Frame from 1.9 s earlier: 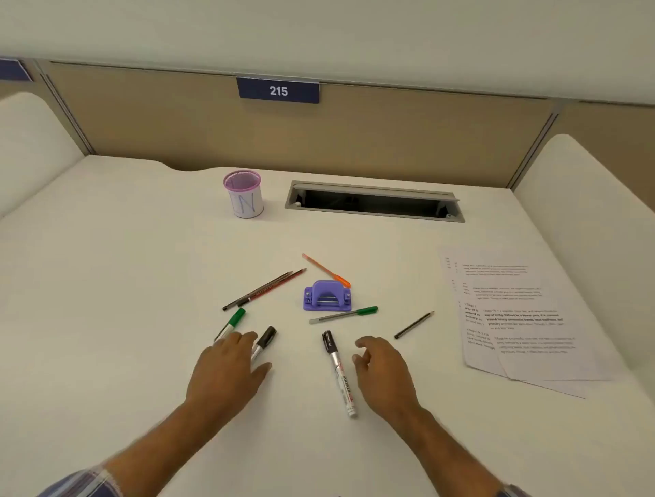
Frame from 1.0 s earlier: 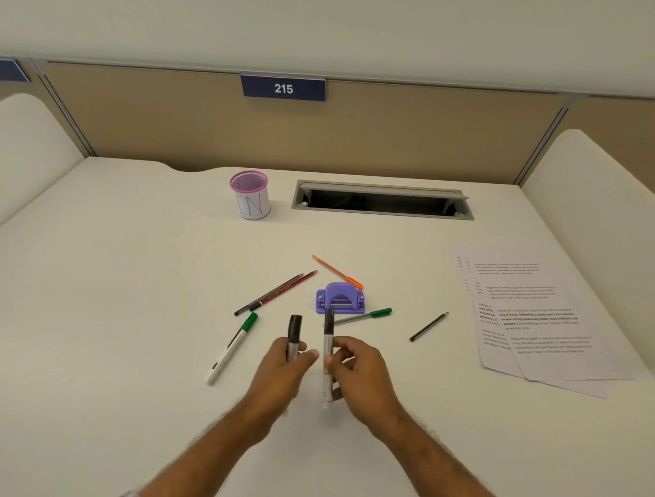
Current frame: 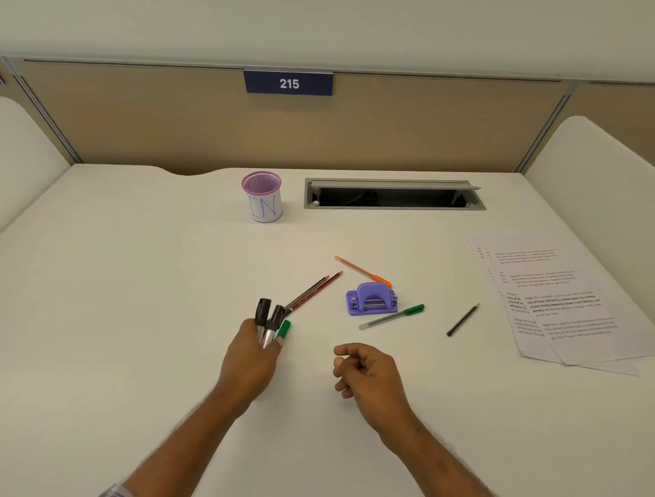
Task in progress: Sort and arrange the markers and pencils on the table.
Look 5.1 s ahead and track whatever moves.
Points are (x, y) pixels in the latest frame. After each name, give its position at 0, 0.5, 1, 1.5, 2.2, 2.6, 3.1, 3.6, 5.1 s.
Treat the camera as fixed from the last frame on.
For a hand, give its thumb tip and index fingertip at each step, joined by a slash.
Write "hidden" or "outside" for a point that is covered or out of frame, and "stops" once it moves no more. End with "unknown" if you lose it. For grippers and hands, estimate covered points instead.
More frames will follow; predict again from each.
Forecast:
black-capped white marker: (260, 326) (268, 344) (324, 340) (315, 341) (180, 309) (144, 293) (138, 294) (129, 300) (122, 298)
black-capped white marker: (269, 331) (272, 342) (326, 331) (319, 336) (185, 309) (148, 292) (145, 294) (138, 302) (131, 298)
green-capped white marker: (280, 335) (281, 335) (339, 325) (337, 334) (188, 300) (150, 284) (149, 292) (144, 300) (142, 299)
left hand: (277, 334)/(269, 332) (273, 350)/(266, 368) (354, 328)/(343, 307) (335, 309)/(333, 321) (198, 304)/(195, 314) (157, 289)/(157, 305) (154, 286)/(131, 290) (122, 349)/(131, 293) (127, 339)/(122, 297)
right hand: (339, 362)/(332, 353) (355, 360)/(348, 355) (366, 317)/(329, 332) (343, 320)/(316, 335) (198, 339)/(174, 335) (154, 316)/(139, 317) (148, 299)/(150, 302) (122, 343)/(137, 299) (119, 335)/(139, 304)

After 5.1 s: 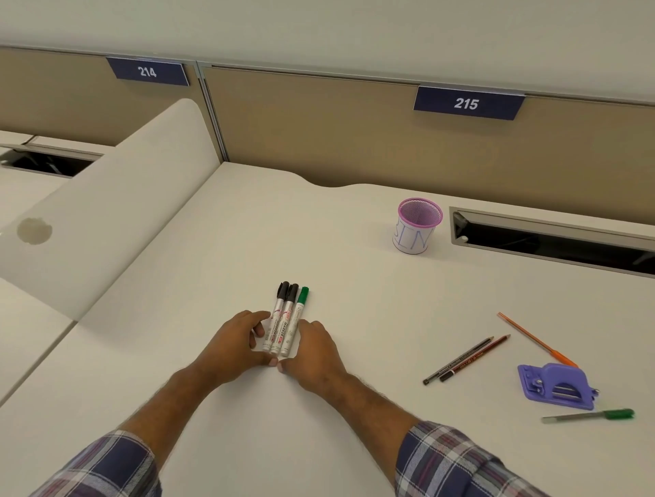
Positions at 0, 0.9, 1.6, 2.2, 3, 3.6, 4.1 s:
grey striped pencil: (458, 360) (458, 360) (458, 360) (440, 354) (476, 346) (466, 365) (490, 387)
red pencil: (475, 358) (475, 358) (475, 358) (473, 361) (448, 347) (432, 355) (439, 365)
left hand: (277, 362)/(272, 313) (278, 365)/(263, 307) (426, 360)/(430, 348) (419, 381)/(422, 377) (475, 341)/(473, 372) (446, 361)/(455, 372) (449, 368)/(457, 382)
right hand: (275, 359)/(291, 327) (296, 364)/(316, 326) (466, 380)/(462, 369) (470, 358)/(481, 358) (460, 366)/(455, 359) (640, 412)/(633, 404) outside

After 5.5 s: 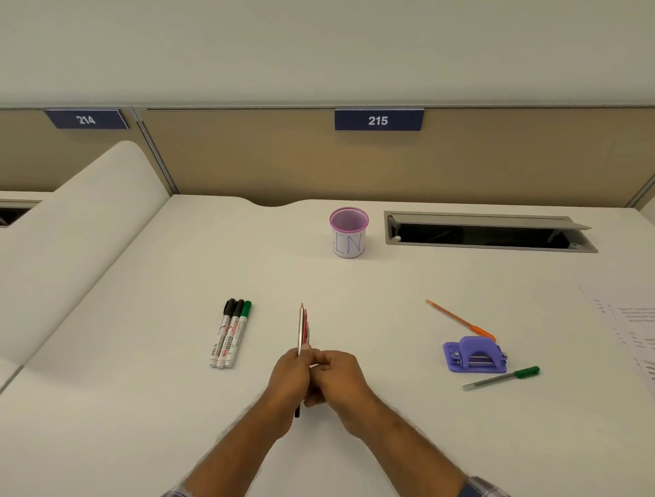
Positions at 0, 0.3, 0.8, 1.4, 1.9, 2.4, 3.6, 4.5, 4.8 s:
grey striped pencil: (300, 346) (282, 344) (262, 341) (248, 332) stops
red pencil: (305, 346) (278, 345) (270, 341) (263, 352) (250, 335) stops
short black pencil: (308, 338) (295, 338) (277, 338) (270, 346) (254, 338) (252, 342) hidden (252, 342) (252, 342)
left hand: (305, 347)/(322, 358) (277, 358)/(286, 368) (262, 350)/(255, 342) (248, 403)/(236, 362) (239, 380)/(210, 329) (238, 370)/(219, 327) (275, 370)/(267, 341) (407, 358)/(413, 347) (428, 329)/(438, 319)
right hand: (313, 377)/(293, 366) (284, 373)/(270, 371) (276, 360)/(275, 347) (250, 401)/(265, 355) (236, 371)/(253, 339) (238, 367)/(246, 343) (303, 357)/(305, 340) (516, 361)/(533, 361) (520, 356)/(533, 359)

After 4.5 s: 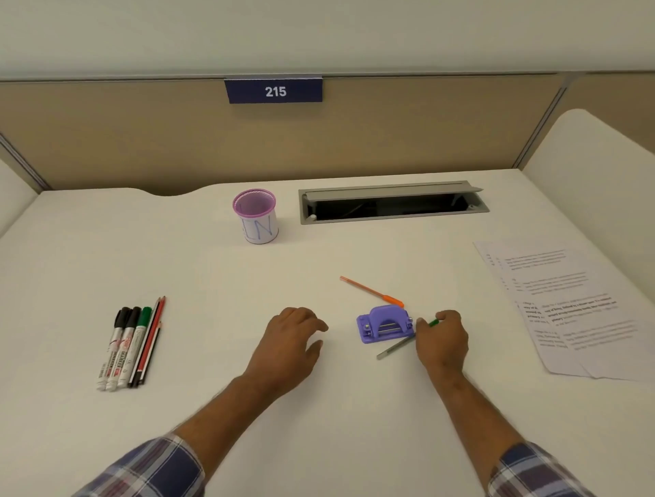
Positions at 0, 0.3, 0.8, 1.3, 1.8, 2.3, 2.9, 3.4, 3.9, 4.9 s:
orange pen: (372, 292) (372, 292) (370, 295) (322, 312) (279, 340) (210, 353) (172, 344) (177, 344) (157, 344) (157, 344)
green-capped pen: (407, 340) (420, 342) (437, 331) (366, 319) (285, 346) (215, 359) (178, 354) (181, 350) (180, 339) (169, 341)
left hand: (319, 339)/(325, 327) (339, 307)/(348, 295) (357, 291)/(362, 289) (318, 316)/(325, 321) (281, 350)/(285, 347) (212, 359)/(211, 355) (135, 374)/(111, 350) (140, 399)/(91, 340) (145, 391)/(97, 332) (146, 386)/(106, 332)
right hand: (422, 322)/(437, 319) (426, 317)/(437, 317) (440, 302)/(440, 286) (373, 296)/(379, 285) (282, 324)/(278, 323) (210, 349)/(208, 354) (167, 341)/(174, 348) (170, 349)/(181, 326) (167, 342)/(178, 325) (159, 339)/(158, 334)

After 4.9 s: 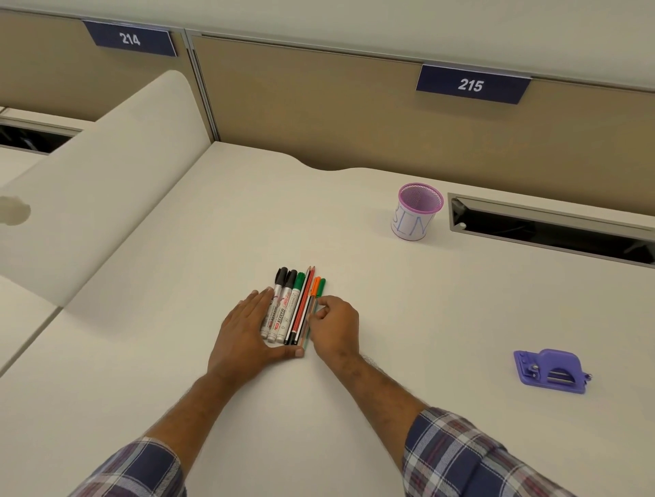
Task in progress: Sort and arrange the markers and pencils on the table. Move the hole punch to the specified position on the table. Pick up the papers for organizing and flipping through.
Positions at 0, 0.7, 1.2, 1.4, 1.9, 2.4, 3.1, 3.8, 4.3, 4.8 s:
purple hole punch: (551, 371) (551, 371) (551, 371) (551, 371) (555, 374) (564, 315) (512, 248) (501, 245) stops
left hand: (304, 350)/(270, 286) (329, 339)/(300, 294) (474, 377)/(457, 329) (508, 379)/(492, 337) (538, 380)/(525, 371) (549, 320)/(533, 303) (500, 247)/(484, 238) (497, 262)/(478, 240) (560, 352)/(554, 331) (643, 398)/(630, 371)
right hand: (317, 309)/(313, 303) (407, 338)/(403, 337) (540, 359)/(541, 350) (580, 384)/(587, 359) (567, 390)/(569, 372) (579, 326)/(582, 314) (528, 247)/(531, 242) (533, 259)/(547, 246) outside outside

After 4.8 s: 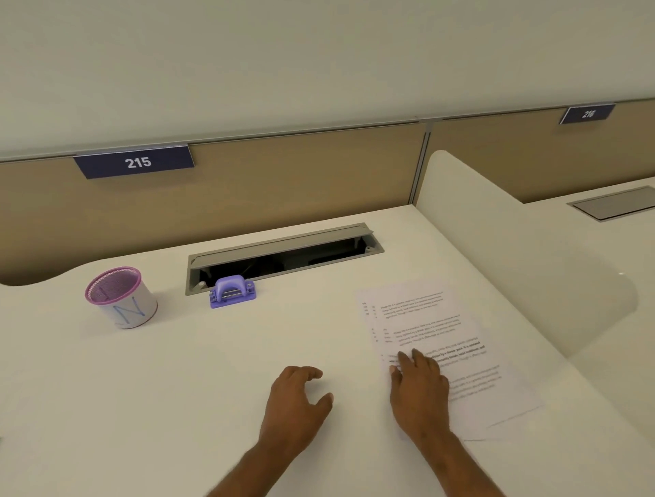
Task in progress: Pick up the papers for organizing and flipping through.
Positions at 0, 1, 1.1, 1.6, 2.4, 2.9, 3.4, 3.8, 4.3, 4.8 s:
stack of printed papers: (442, 357) (412, 369) (414, 369) (411, 370) (357, 340) (320, 333) (283, 340) (271, 319) (274, 378) (274, 365)
left hand: (330, 392)/(322, 370) (385, 366)/(382, 361) (384, 367)/(382, 363) (377, 356)/(376, 346) (318, 348)/(318, 337) (269, 366)/(269, 336) (218, 358)/(221, 330) (186, 377)/(193, 351) (198, 402)/(204, 366) (217, 395)/(218, 366)
right hand: (395, 365)/(400, 349) (414, 365)/(426, 347) (415, 365)/(428, 346) (411, 367)/(424, 349) (393, 340)/(387, 330) (368, 328)/(360, 316) (322, 349)/(318, 320) (309, 356)/(309, 339) (312, 380)/(308, 354) (317, 353)/(313, 342)

